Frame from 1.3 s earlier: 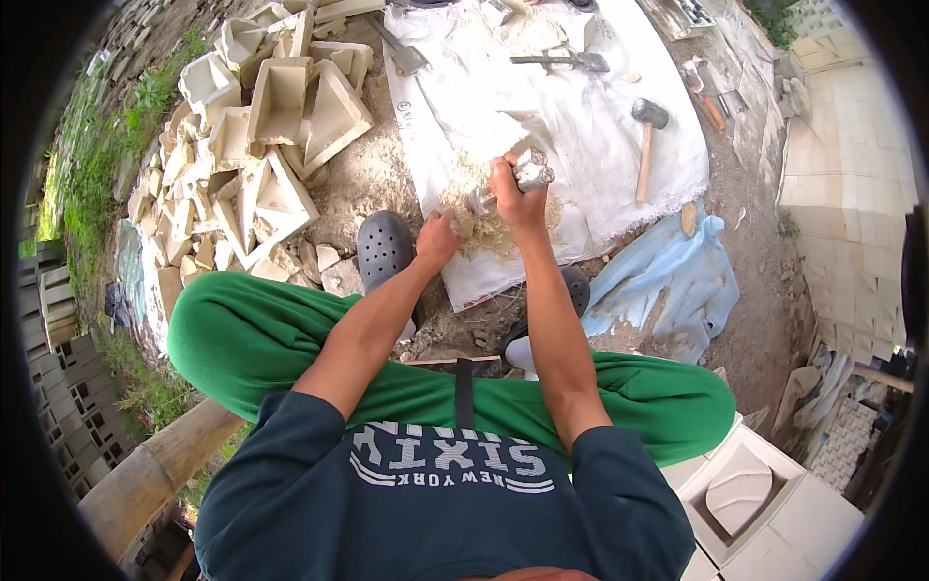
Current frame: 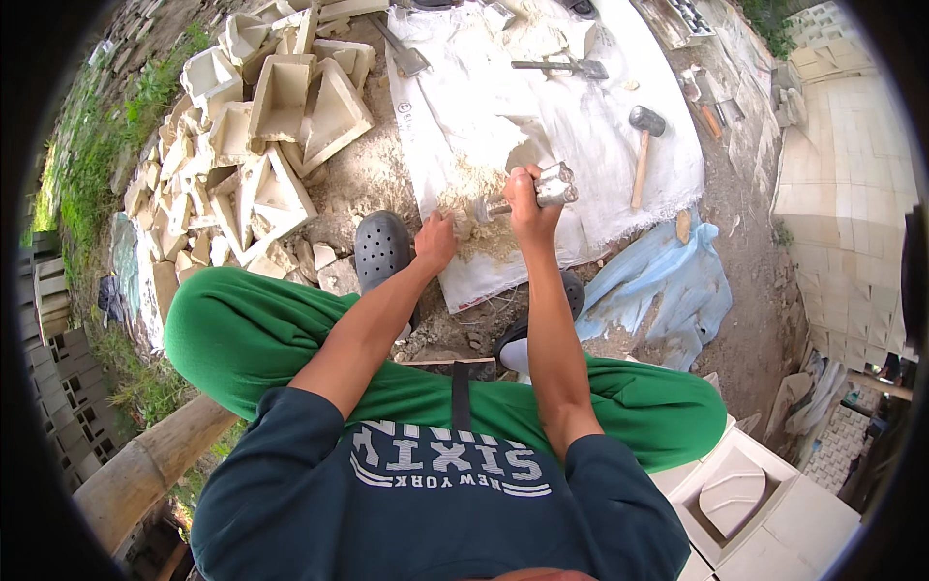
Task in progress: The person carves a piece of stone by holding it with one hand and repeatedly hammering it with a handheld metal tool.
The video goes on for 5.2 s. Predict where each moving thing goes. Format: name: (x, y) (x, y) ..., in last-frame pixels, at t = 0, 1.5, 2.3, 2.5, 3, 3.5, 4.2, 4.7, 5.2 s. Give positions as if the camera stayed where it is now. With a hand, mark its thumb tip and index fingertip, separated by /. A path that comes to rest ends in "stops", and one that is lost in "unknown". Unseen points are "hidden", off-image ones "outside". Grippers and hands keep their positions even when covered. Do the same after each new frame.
bundle of metal chisels: (528, 196) (511, 174) (603, 266) (595, 265) (563, 224) (543, 216) (550, 217) (555, 220) (536, 213)
small beige stone piece: (459, 224) (458, 220) (483, 222) (478, 210) (458, 223) (463, 223) stops
left hand: (455, 233)/(451, 217) (456, 236)/(451, 209) (481, 235)/(488, 232) (476, 221)/(485, 217) (460, 232)/(462, 217) (456, 231)/(462, 222) (455, 233)/(462, 225) (460, 248)/(464, 221) (462, 254)/(465, 220)
right hand: (515, 173)/(518, 193) (493, 157)/(499, 177) (622, 238)/(616, 264) (609, 241)/(606, 267) (561, 193)/(560, 222) (544, 191)/(539, 210) (547, 193)/(544, 212) (555, 198)/(551, 216) (534, 189)/(534, 210)

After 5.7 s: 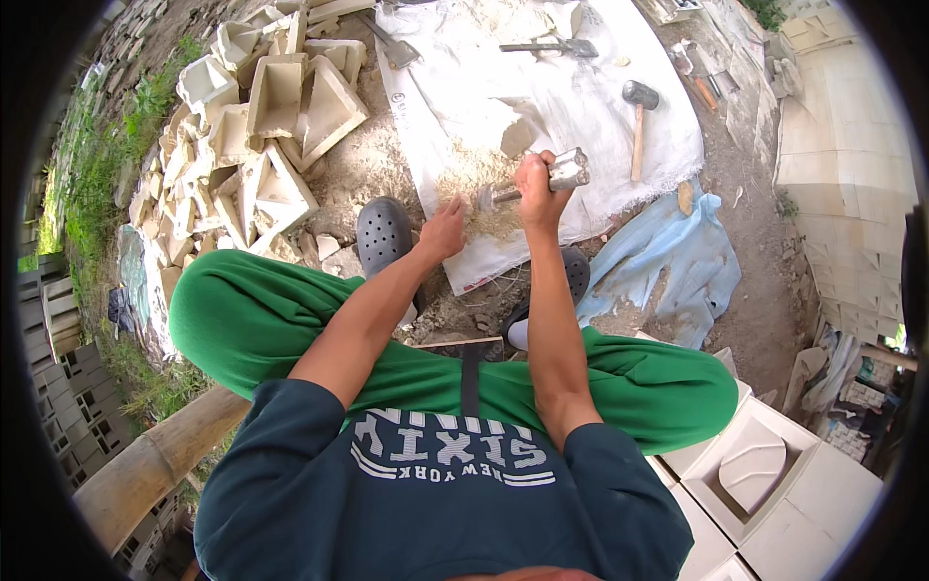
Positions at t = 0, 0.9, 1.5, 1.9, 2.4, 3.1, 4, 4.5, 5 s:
bundle of metal chisels: (533, 182) (553, 186) (519, 167) (504, 150) (482, 142) (526, 179) stops
left hand: (462, 242)/(461, 207) (463, 240)/(462, 203) (464, 235)/(465, 202) (456, 232)/(460, 202) (456, 233)/(457, 214) (451, 230)/(441, 214) stops
right hand: (530, 163)/(534, 181) (551, 162)/(552, 184) (510, 143)/(514, 165) (486, 133)/(498, 153) (461, 128)/(473, 147) (513, 157)/(519, 178) stops

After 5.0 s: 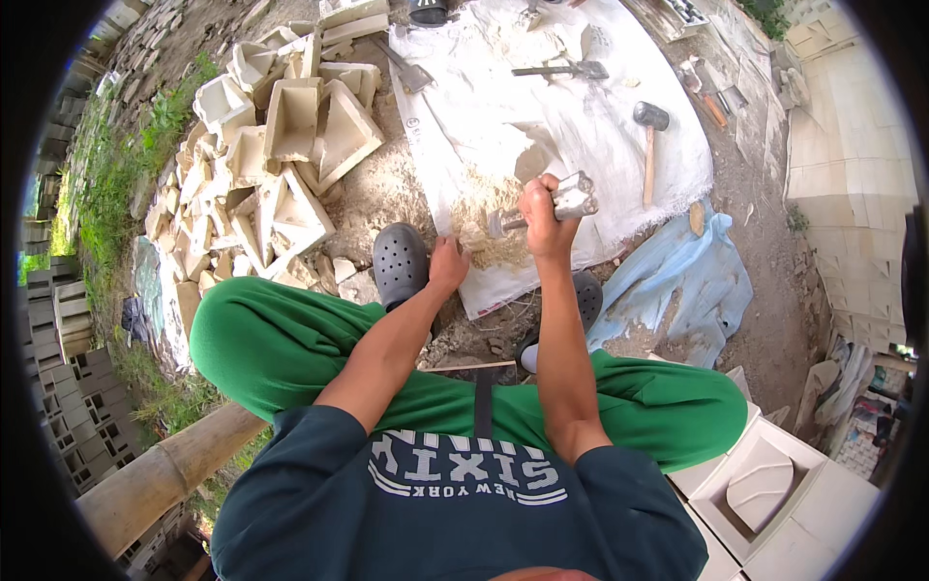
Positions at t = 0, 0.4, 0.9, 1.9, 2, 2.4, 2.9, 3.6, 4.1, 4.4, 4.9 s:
bundle of metal chisels: (541, 208) (549, 221) (551, 222) (539, 165) (547, 162) (541, 160) (546, 189) (551, 216) (581, 245) (571, 246) (534, 229)
small beige stone piece: (470, 240) (474, 238) (472, 237) (469, 236) (470, 237) (469, 236) (473, 239) (474, 239) (483, 231) (474, 243) (454, 224)
left hand: (467, 251)/(456, 236) (469, 255)/(458, 237) (470, 251)/(457, 231) (468, 250)/(456, 232) (469, 255)/(455, 238) (469, 255)/(456, 240) (469, 248)/(457, 235) (473, 249)/(460, 233) (486, 249)/(480, 217) (485, 262)/(470, 227) (471, 234)/(440, 213)
right hand: (530, 189)/(532, 208) (544, 199)/(551, 219) (546, 202)/(547, 221) (529, 139)/(531, 156) (535, 137)/(537, 155) (529, 136)/(532, 152) (528, 165)/(532, 185) (544, 194)/(546, 210) (595, 219)/(593, 242) (570, 225)/(574, 245) (523, 211)/(532, 234)

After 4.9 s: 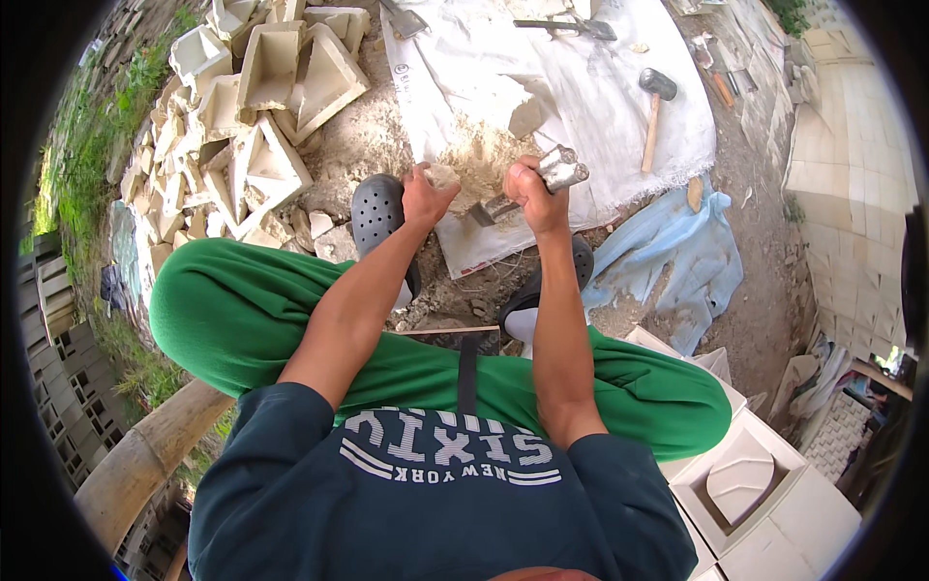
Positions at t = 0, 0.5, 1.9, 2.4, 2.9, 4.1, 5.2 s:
bundle of metal chisels: (528, 187) (592, 204) (610, 208) (601, 206) (609, 207) (606, 203) (537, 188)
small beige stone piece: (440, 177) (476, 177) (513, 173) (513, 173) (513, 173) (492, 156) (465, 193)
left hand: (457, 188)/(425, 166) (485, 193)/(468, 160) (478, 173)/(475, 181) (471, 176)/(466, 176) (490, 173)/(474, 140) (482, 163)/(494, 141) (466, 207)/(456, 175)
right hand: (518, 168)/(526, 193) (603, 180)/(606, 209) (608, 182)/(607, 205) (598, 178)/(598, 205) (605, 179)/(598, 200) (599, 176)/(599, 199) (521, 161)/(523, 182)

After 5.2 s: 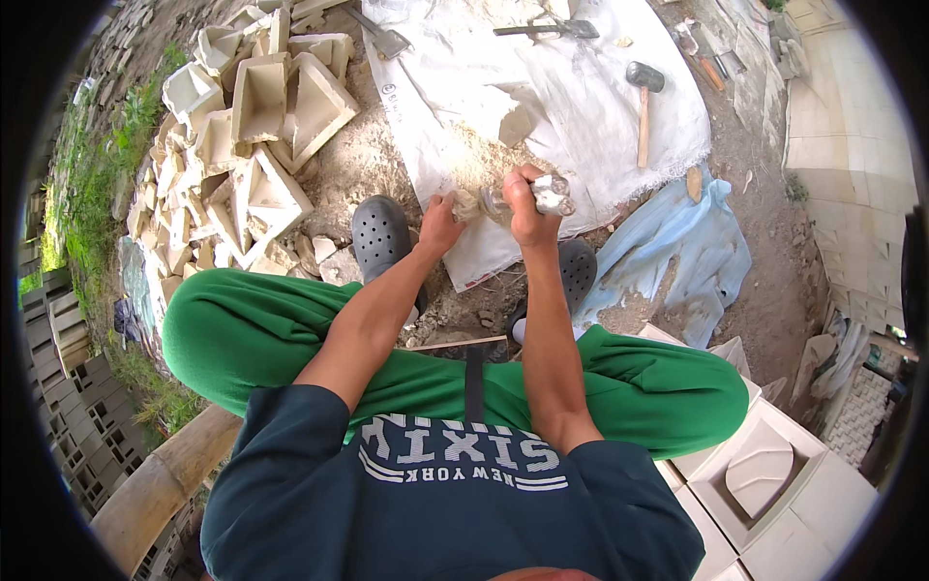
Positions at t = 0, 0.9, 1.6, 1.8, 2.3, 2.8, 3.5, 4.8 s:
bundle of metal chisels: (528, 198) (529, 184) (556, 194) (561, 201) (562, 205) (551, 203) (561, 207) (511, 181)
left hand: (467, 220)/(455, 189) (467, 224)/(454, 199) (466, 228)/(447, 204) (467, 228)/(447, 204) (469, 223)/(444, 204) (467, 227)/(445, 209) (469, 222)/(444, 201) (468, 224)/(445, 199)
right hand: (510, 172)/(514, 193) (516, 164)/(521, 187) (554, 168)/(559, 196) (548, 178)/(551, 201) (560, 182)/(564, 209) (552, 180)/(556, 205) (550, 184)/(548, 203) (495, 165)/(500, 186)

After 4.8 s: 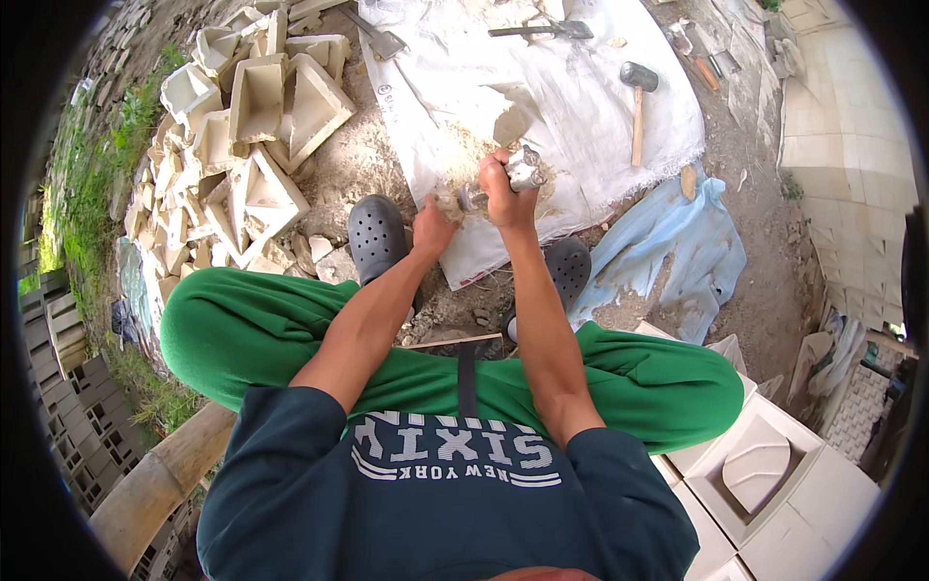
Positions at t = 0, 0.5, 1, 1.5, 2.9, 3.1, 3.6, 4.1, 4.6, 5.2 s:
bundle of metal chisels: (501, 180) (516, 183) (522, 186) (512, 182) (488, 162) (511, 167) (501, 168) (510, 165) (495, 160) (496, 160)
small beige stone piece: (450, 206) (451, 203) (444, 204) (441, 205) (444, 186) (445, 186) (441, 186) (444, 195) stops
left hand: (460, 224)/(437, 199) (461, 225)/(436, 195) (451, 223)/(428, 197) (448, 218)/(428, 192) (448, 202)/(433, 172) (445, 204)/(431, 173) (447, 201)/(432, 173) (449, 213)/(435, 189) stops
right hand: (484, 164)/(490, 185) (507, 163)/(510, 183) (510, 165)/(511, 186) (492, 165)/(499, 187) (478, 145)/(486, 167) (499, 145)/(502, 165) (491, 145)/(495, 165) (501, 151)/(503, 170) (479, 143)/(486, 163) (481, 143)/(486, 161)

